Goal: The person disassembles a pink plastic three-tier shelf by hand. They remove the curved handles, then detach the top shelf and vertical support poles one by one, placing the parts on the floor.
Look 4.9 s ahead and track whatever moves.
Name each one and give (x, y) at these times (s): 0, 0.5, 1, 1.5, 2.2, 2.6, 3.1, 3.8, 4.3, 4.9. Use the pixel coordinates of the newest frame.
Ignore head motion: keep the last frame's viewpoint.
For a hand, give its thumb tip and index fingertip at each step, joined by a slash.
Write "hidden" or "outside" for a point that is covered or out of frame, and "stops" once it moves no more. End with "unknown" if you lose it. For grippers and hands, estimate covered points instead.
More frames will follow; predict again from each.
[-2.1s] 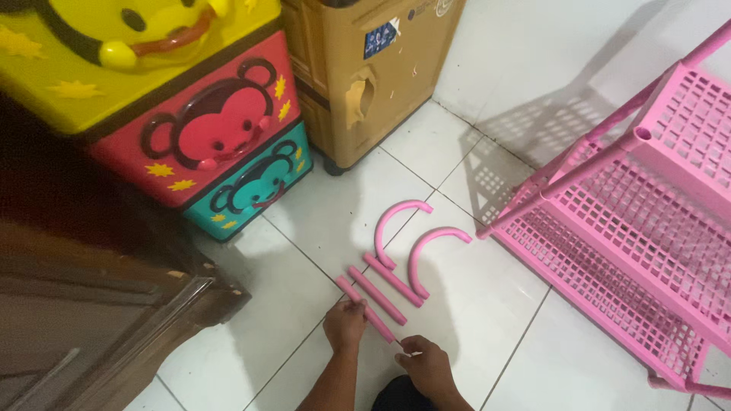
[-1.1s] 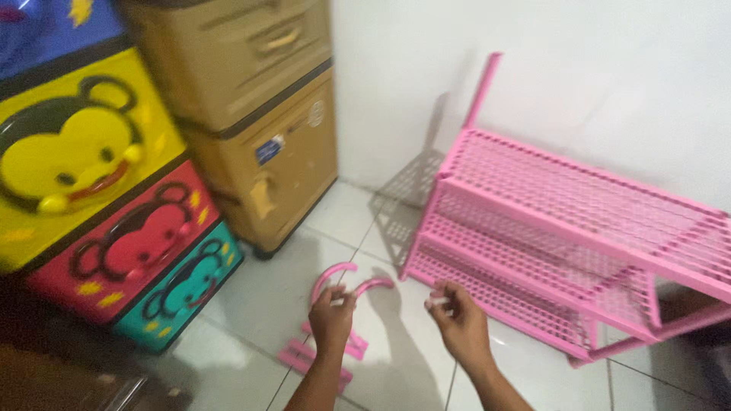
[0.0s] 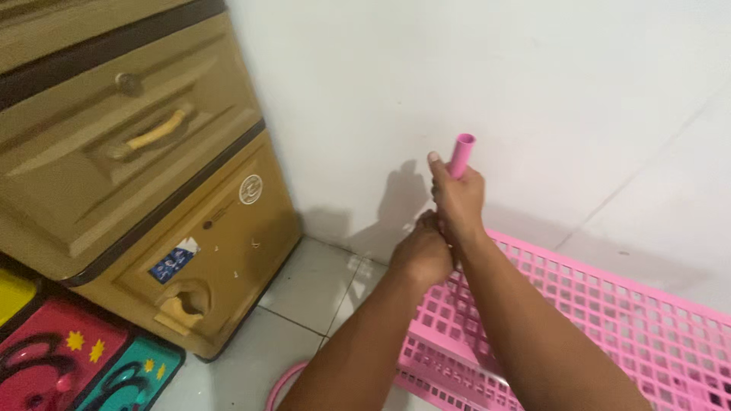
straight pink plastic pole: (455, 174) (458, 172) (460, 180) (480, 145) outside outside outside outside outside hidden
left hand: (459, 241)/(442, 221) (455, 247)/(438, 220) (465, 246)/(436, 221) (445, 232)/(433, 209) outside outside outside outside outside outside
right hand: (432, 158)/(436, 179) (438, 150)/(439, 177) (440, 160)/(446, 184) (476, 151)/(464, 126) outside outside outside outside outside outside

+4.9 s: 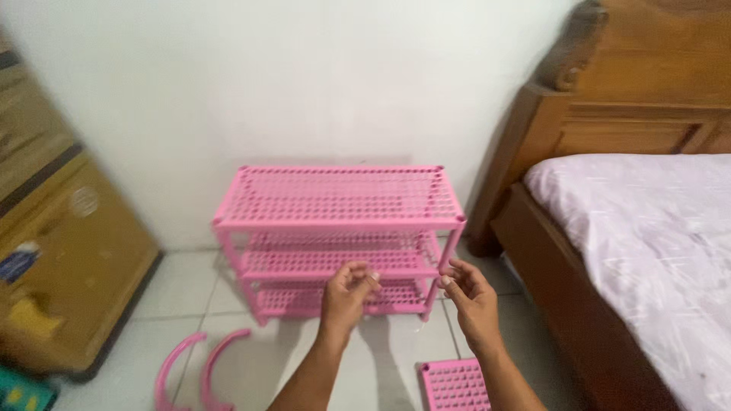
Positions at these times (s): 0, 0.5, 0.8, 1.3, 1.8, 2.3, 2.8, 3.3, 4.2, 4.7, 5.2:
pink lattice shelf panel: (340, 195) (340, 195) (347, 201) (349, 200) (352, 195) (351, 218) (352, 214) (355, 214) (354, 199) (354, 199) (344, 205)
left hand: (373, 279)/(369, 269) (432, 235)/(433, 236) (430, 233)/(435, 229) (429, 230)/(434, 226) (441, 236)/(442, 237) (439, 171)/(429, 181) (437, 175)/(424, 192) (436, 169)/(423, 185) (413, 162)/(408, 158) (244, 215)/(246, 212) (225, 244)/(240, 244)
right hand: (446, 280)/(449, 262) (462, 246)/(460, 232) (465, 237)/(451, 230) (464, 238)/(451, 240) (480, 232)/(462, 229) (461, 188)/(447, 184) (445, 189)/(435, 196) (445, 188)/(436, 195) (472, 194)/(468, 174) (323, 217)/(323, 190) (286, 245)/(274, 220)

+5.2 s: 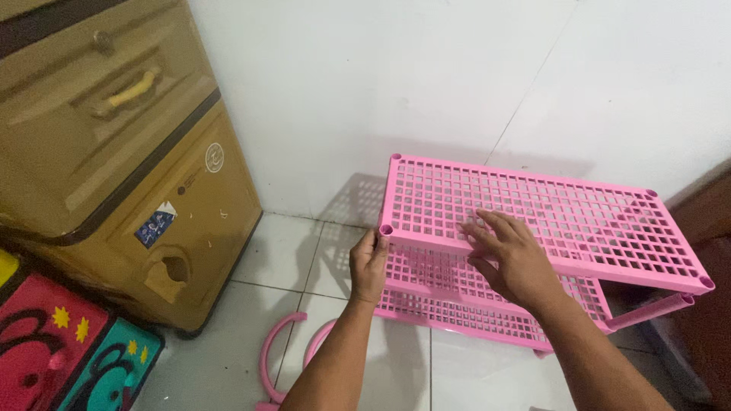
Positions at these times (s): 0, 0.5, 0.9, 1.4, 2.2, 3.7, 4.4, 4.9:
pink lattice shelf panel: (537, 219) (536, 215) (532, 210) (516, 208) (514, 208) outside hidden outside
left hand: (385, 235)/(394, 236) (382, 227)/(394, 225) (384, 181)/(380, 168) (394, 144)/(407, 153) (370, 172)/(376, 173) outside outside outside
right hand: (469, 260)/(463, 225) (474, 241)/(463, 221) (495, 246)/(492, 210) (515, 244)/(496, 211) (711, 240)/(726, 243) unknown

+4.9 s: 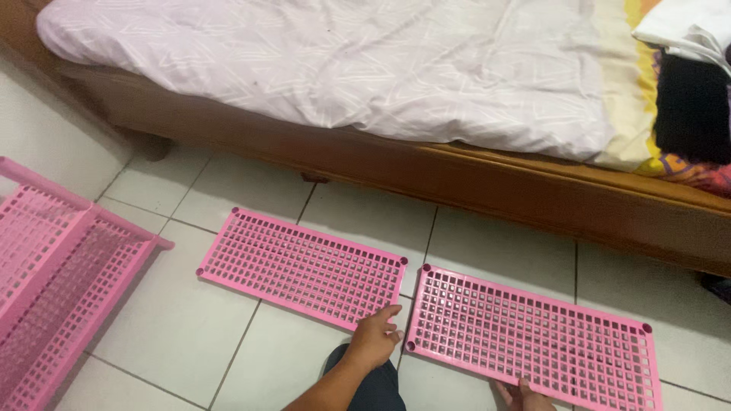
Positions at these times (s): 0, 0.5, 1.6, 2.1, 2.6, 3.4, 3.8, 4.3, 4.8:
pink lattice shelf panel: (531, 339) (457, 320) hidden hidden hidden hidden hidden hidden hidden
pink plastic shelf rack: (51, 280) (51, 280) (29, 298) outside outside stops
straight pink plastic pole: (43, 183) (43, 183) (43, 183) (43, 183) (43, 183) (32, 181) (17, 179) outside outside
left hand: (400, 335)/(398, 306) (285, 308)/(275, 284) outside outside (12, 307)/outside (67, 237)/(58, 217) (69, 239)/(58, 218) (64, 247)/(49, 227) outside

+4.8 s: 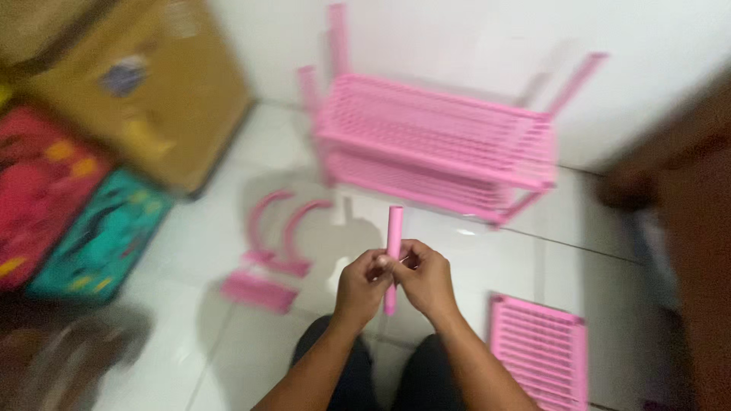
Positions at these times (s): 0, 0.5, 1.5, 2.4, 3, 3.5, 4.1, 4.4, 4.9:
straight pink plastic pole: (393, 259) (214, 324) hidden hidden hidden hidden hidden hidden (244, 296)
straight pink plastic pole: (576, 85) (576, 85) (576, 85) (576, 85) (585, 79) (589, 80) (615, 47) (508, 157) (263, 298)
left hand: (394, 269)/(393, 256) (249, 316)/(249, 319) (266, 282)/(260, 278) (553, 156)/(549, 124) (560, 156)/(554, 123) (560, 155)/(554, 125) (560, 154)/(559, 125) (479, 161)/(487, 157) (269, 294)/(277, 300)
right hand: (385, 261)/(394, 251) (251, 340)/(250, 320) (305, 287)/(310, 266) (580, 117)/(599, 109) (571, 70)/(566, 81) (580, 70)/(570, 83) (595, 63)/(605, 47) (496, 173)/(505, 160) (297, 315)/(295, 288)

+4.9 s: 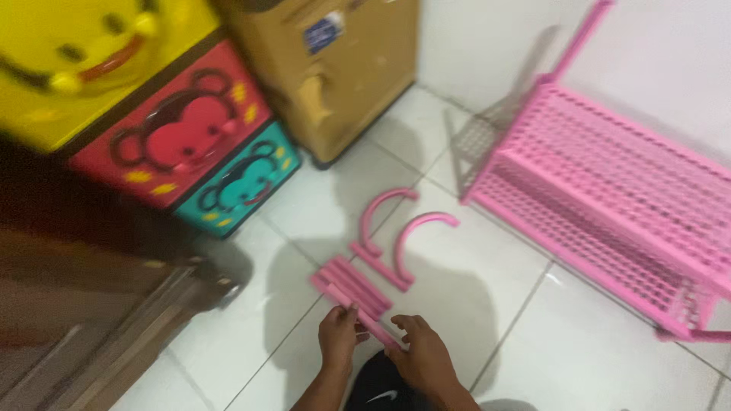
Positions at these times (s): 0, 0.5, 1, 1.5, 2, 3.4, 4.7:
straight pink plastic pole: (356, 313) (327, 309) (327, 309) hidden hidden hidden (328, 310)
straight pink plastic pole: (523, 118) (523, 118) (523, 118) (523, 118) (523, 118) (538, 118) (324, 324)
left hand: (358, 305)/(363, 314) (329, 308)/(318, 308) (391, 295)/(384, 283) (672, 332)/(685, 307) (592, 200)/(586, 195) (524, 162)/(522, 145) (330, 312)/(324, 318)
right hand: (388, 351)/(393, 319) (366, 368)/(370, 342) (465, 338)/(474, 314) outside outside (526, 99)/(521, 119) (356, 334)/(360, 308)

